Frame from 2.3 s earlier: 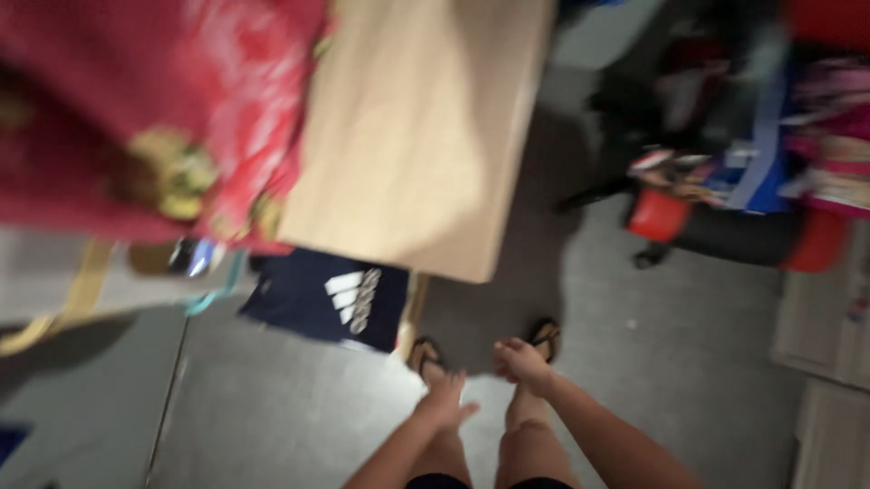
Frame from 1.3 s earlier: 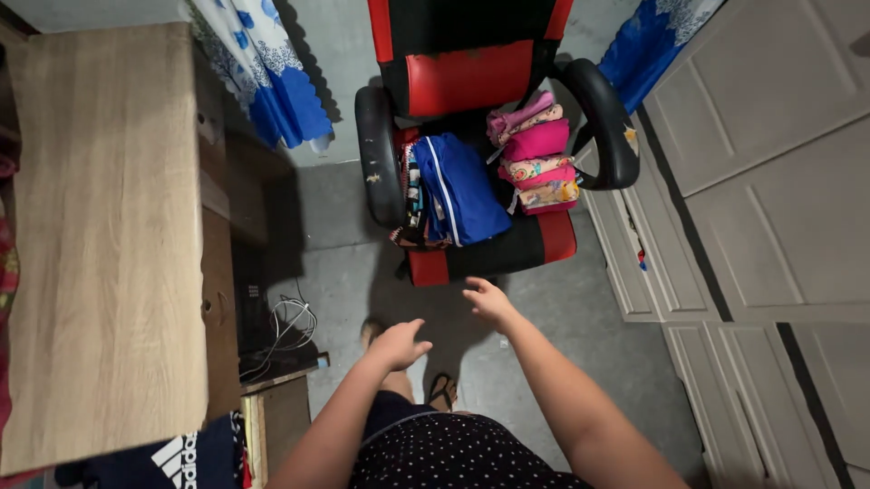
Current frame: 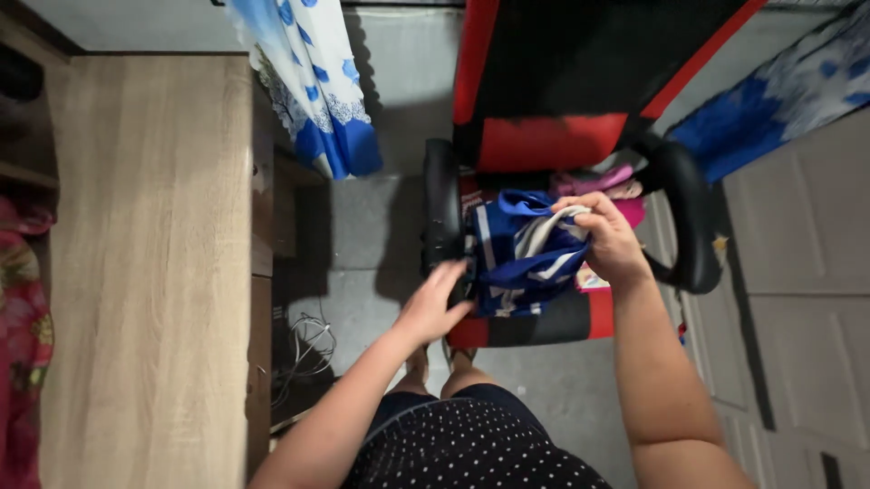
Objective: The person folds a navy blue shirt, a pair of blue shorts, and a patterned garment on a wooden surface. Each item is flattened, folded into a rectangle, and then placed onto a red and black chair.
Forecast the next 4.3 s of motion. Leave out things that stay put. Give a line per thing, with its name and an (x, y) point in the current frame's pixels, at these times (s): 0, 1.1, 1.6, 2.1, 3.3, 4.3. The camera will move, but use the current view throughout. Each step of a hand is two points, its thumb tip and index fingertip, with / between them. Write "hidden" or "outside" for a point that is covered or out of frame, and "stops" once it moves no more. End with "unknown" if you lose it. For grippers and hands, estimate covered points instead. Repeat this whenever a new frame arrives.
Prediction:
blue Los Angeles shorts with white waistband: (546, 251) (331, 418) outside outside outside (154, 464)
left hand: (469, 311)/(461, 267) (32, 477)/(25, 456) outside outside outside (86, 476)/(46, 473)
right hand: (572, 219)/(567, 210) (476, 185)/(469, 181) (246, 355)/(274, 323) outside outside (177, 404)/(165, 364)

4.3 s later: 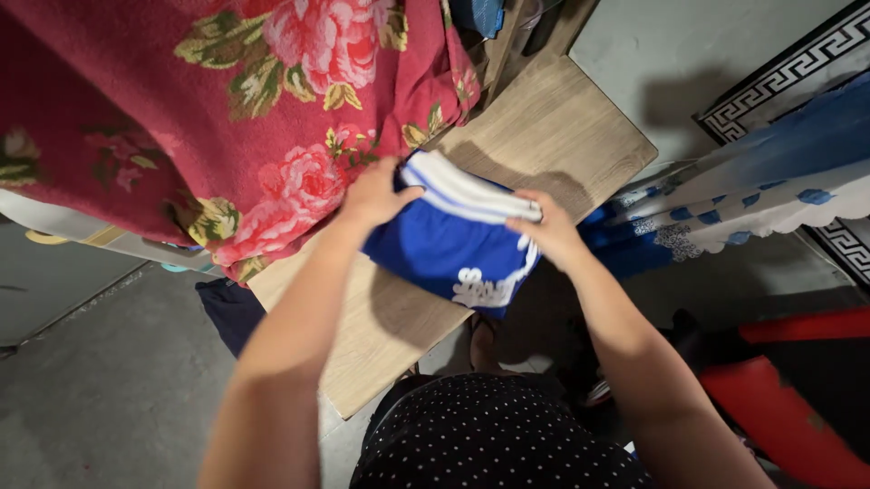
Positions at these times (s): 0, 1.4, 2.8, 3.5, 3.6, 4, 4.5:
blue Los Angeles shorts with white waistband: (455, 238) (460, 415) outside (56, 445) (71, 427) (201, 400) (203, 297)
left hand: (419, 198)/(393, 169) (396, 378)/(438, 395) (128, 476)/(156, 451) (113, 429)/(162, 403) (129, 407)/(165, 385) (228, 384)/(263, 393) (232, 339)/(239, 330)
right hand: (507, 228)/(518, 202) (489, 394)/(475, 368) (235, 454)/(232, 428) (188, 429)/(179, 373) (197, 420)/(184, 377) (225, 381)/(237, 341) (287, 310)/(306, 287)

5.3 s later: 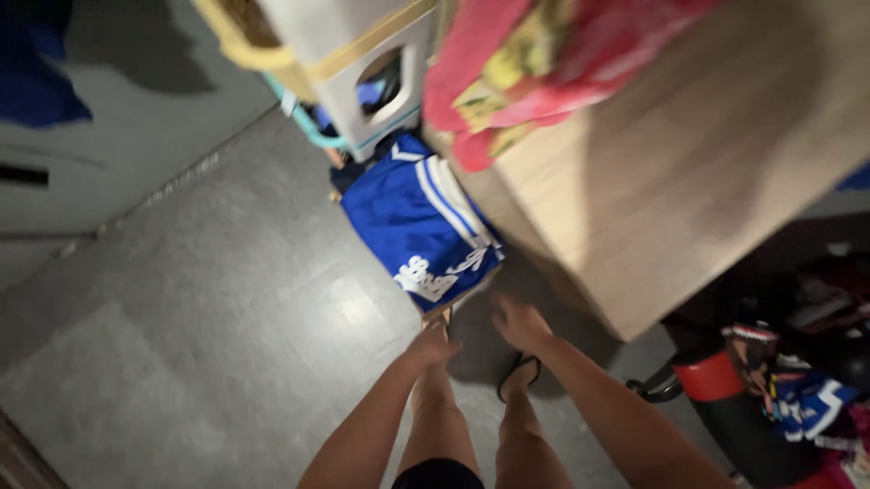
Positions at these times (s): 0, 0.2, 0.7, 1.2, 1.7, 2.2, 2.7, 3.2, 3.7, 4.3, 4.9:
blue mesh basketball shorts with white zigzag stripe: (812, 405) (812, 405) (812, 405) (812, 405) (769, 356) (724, 396) (666, 218) (751, 143) outside (828, 334) outside
left hand: (461, 341)/(438, 318) (497, 384)/(480, 353) (651, 453)/(636, 416) (741, 435)/(725, 406) (700, 379)/(681, 354) (812, 382)/(792, 359) (816, 250)/(828, 237) outside outside outside unknown
right hand: (497, 316)/(499, 296) (568, 366)/(566, 351) (713, 464)/(702, 451) (778, 367)/(804, 389) (843, 419)/(840, 398) outside outside outside outside outside unknown

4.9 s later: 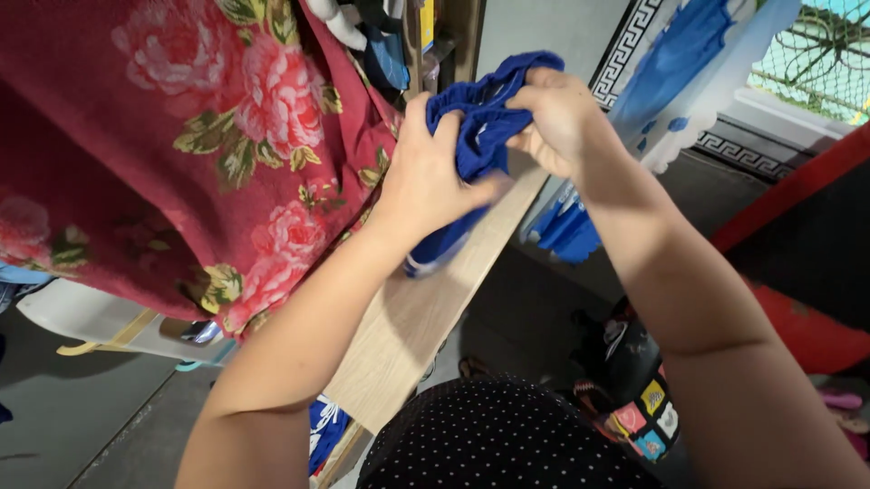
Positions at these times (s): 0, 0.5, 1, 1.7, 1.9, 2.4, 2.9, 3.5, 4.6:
blue mesh basketball shorts with white zigzag stripe: (476, 149) (458, 219) (466, 139) (401, 272) (401, 274) (384, 271) (392, 270) (393, 242) (419, 266)
left hand: (495, 180)/(469, 115) (434, 112)/(456, 67) (371, 161)/(386, 147) (336, 318)/(300, 310) (339, 317)/(319, 310) (317, 334)/(277, 351) (358, 356)/(348, 358) (404, 265)/(362, 262) (409, 275)/(368, 243)
right hand: (513, 95)/(497, 88) (543, 154)/(551, 114) (471, 206)/(474, 159) (437, 202)/(438, 187) (423, 204)/(418, 180) (391, 198)/(389, 180) (379, 288)/(369, 260) (401, 226)/(380, 260) (428, 272)/(427, 269)

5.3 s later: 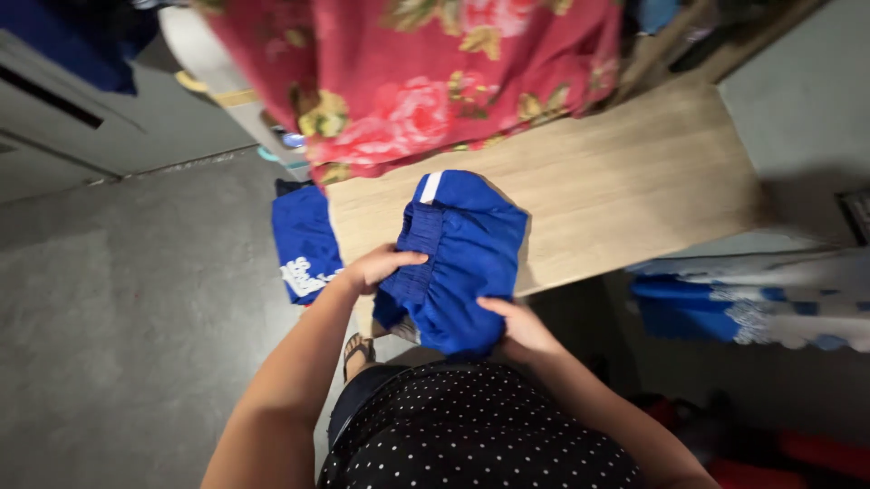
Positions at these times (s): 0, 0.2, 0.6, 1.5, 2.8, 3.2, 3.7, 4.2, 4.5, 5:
blue mesh basketball shorts with white zigzag stripe: (455, 261) (368, 270) (211, 306) (300, 205) (275, 220) stops
black garment with colorful heart squares: hidden hidden hidden (580, 488) (580, 488) (580, 488) (580, 488) (587, 471) outside outside
left hand: (424, 262)/(428, 258) (339, 283)/(350, 268) (188, 300)/(208, 291) (285, 242)/(280, 250) (374, 395)/(384, 380) (424, 448)/(432, 431) (494, 479)/(496, 460) (518, 461)/(519, 441) outside/(587, 476) (549, 429)/(566, 472)
right hand: (479, 301)/(469, 291) (403, 303)/(405, 271) (246, 303)/(265, 271) (357, 253)/(360, 254) (401, 399)/(400, 390) outside (566, 478)/(595, 476) outside outside outside

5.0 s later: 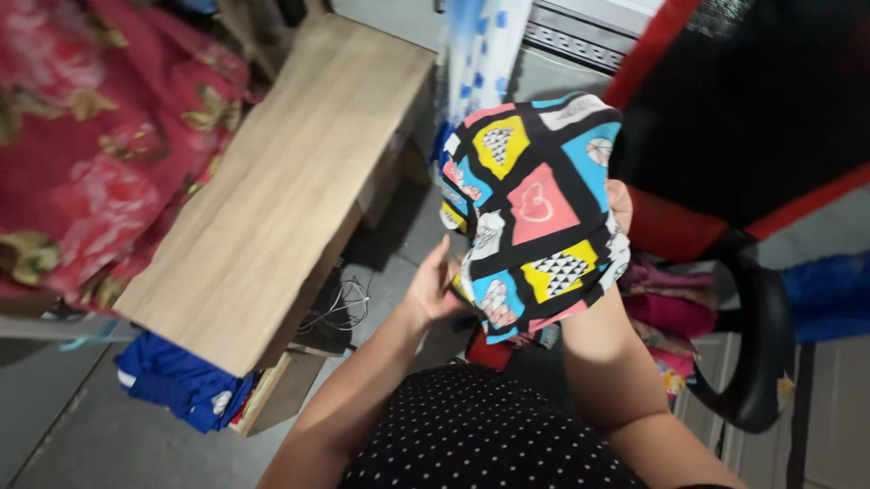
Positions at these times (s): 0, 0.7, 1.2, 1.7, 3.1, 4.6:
black garment with colorful heart squares: (530, 211) (511, 199) (392, 202) (399, 254) (400, 155) (402, 235)
left hand: (448, 236)/(490, 248) (469, 255)/(495, 278) (369, 200)/(375, 179) (353, 239)/(351, 174) (345, 222)/(342, 211) (379, 147)/(373, 148)
right hand: (601, 195)/(567, 166) (560, 188)/(528, 169) (498, 245)/(500, 220) (408, 207)/(414, 211) (451, 21)/(428, 34) (399, 190)/(387, 163)

